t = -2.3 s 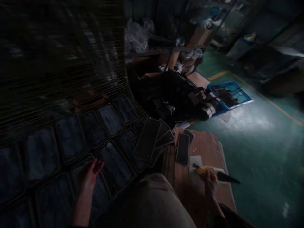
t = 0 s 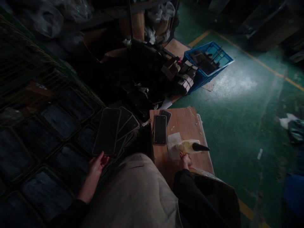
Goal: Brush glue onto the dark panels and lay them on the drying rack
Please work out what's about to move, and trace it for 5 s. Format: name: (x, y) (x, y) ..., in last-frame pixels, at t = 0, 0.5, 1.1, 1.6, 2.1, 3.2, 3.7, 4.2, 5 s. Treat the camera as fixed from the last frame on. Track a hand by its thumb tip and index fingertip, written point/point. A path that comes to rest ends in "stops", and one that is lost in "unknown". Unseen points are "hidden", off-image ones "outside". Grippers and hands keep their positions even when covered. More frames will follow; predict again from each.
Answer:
orange-handled glue brush: (182, 153) (179, 142) (109, 120) (108, 126) (103, 152) (99, 124) (99, 128) (94, 157) (102, 159)
dark rounded panel: (107, 131) (105, 133) (105, 138) (105, 138) (107, 136) (101, 138) (101, 138) (101, 135) (102, 136)
left hand: (105, 153)/(102, 156) (104, 151)/(100, 154) (103, 155)/(101, 158) (102, 155)/(100, 159) (103, 155)/(102, 158) (96, 155)/(98, 159) stops
right hand: (186, 149)/(184, 150) (180, 143)/(182, 144) (113, 124)/(111, 122) (112, 130)/(110, 129) (106, 151)/(105, 151) (99, 126)/(98, 125) (101, 130)/(97, 129) (98, 155)/(97, 155) (109, 159)/(106, 160)

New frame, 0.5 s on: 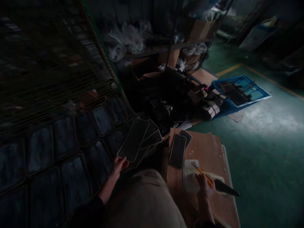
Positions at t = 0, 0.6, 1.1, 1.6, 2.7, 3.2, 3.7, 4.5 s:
orange-handled glue brush: (201, 173) (143, 131) (140, 135) (131, 158) (133, 131) (131, 134) (122, 159) (127, 164)
left hand: (129, 157)/(124, 158) (126, 160)/(123, 162) (125, 159)/(123, 163) (126, 160)/(124, 163) (121, 158)/(121, 162) stops
right hand: (203, 174)/(205, 176) (146, 135)/(144, 133) (142, 139)/(140, 138) (135, 157)/(133, 157) (133, 133)/(132, 131) (133, 137)/(130, 135) (126, 159)/(125, 158) (133, 166)/(130, 166)

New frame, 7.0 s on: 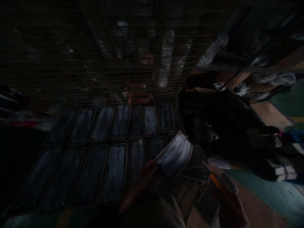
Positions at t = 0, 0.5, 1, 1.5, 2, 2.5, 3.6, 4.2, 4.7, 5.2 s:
orange-handled glue brush: (214, 179) (206, 175) (200, 172) (209, 168) (210, 170) (199, 173) (183, 180) (198, 166) (179, 171) (178, 168)
dark rounded panel: (173, 156) (138, 119) stops
dark rounded panel: (196, 162) (196, 162) (196, 162) (184, 159) (187, 160) (187, 162) (182, 164) (183, 163) (183, 162) hidden
left hand: (158, 166)/(159, 163) (135, 133)/(132, 132) (134, 137)/(133, 139) (162, 161)/(159, 161) (163, 159)/(160, 159) (164, 162)/(160, 163) (162, 171)/(160, 169) stops

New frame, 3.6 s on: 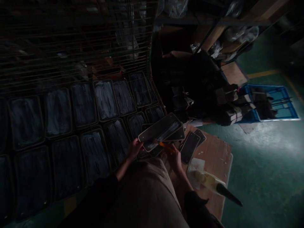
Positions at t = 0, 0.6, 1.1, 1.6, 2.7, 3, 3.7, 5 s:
orange-handled glue brush: (163, 144) (175, 129) (160, 138) (158, 136) (180, 119) (164, 128) (164, 131) (180, 123)
right hand: (167, 148)/(165, 146) (177, 133)/(175, 130) (162, 144)/(159, 142) (162, 137)/(160, 136) (181, 122)/(180, 119) (166, 135)/(163, 132) (165, 137)/(163, 135) (180, 127)/(178, 125)

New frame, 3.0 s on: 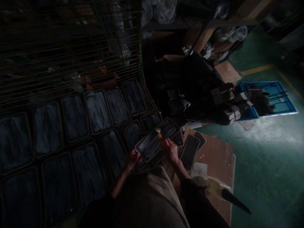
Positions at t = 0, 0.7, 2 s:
orange-handled glue brush: (161, 137) (160, 140) (176, 130)
right hand: (163, 144)/(159, 141) (162, 147)/(159, 144) (177, 134)/(174, 132)

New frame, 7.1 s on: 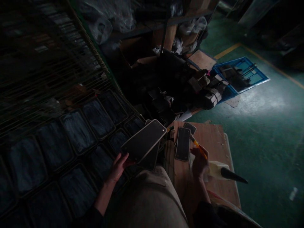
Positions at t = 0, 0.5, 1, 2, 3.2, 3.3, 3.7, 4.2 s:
orange-handled glue brush: (198, 146) (184, 143) (157, 133) (149, 156) (143, 152) (139, 160) (148, 137) (137, 167)
left hand: (129, 154)/(127, 153) (134, 164)/(133, 162) (138, 166)/(135, 165) (137, 166)/(135, 164) (135, 166)/(134, 167) stops
right hand: (198, 150)/(199, 146) (183, 147)/(184, 142) (160, 140)/(157, 136) (153, 159)/(150, 158) (145, 153)/(143, 152) (141, 160)/(139, 159) (149, 138)/(148, 136) (140, 169)/(137, 168)

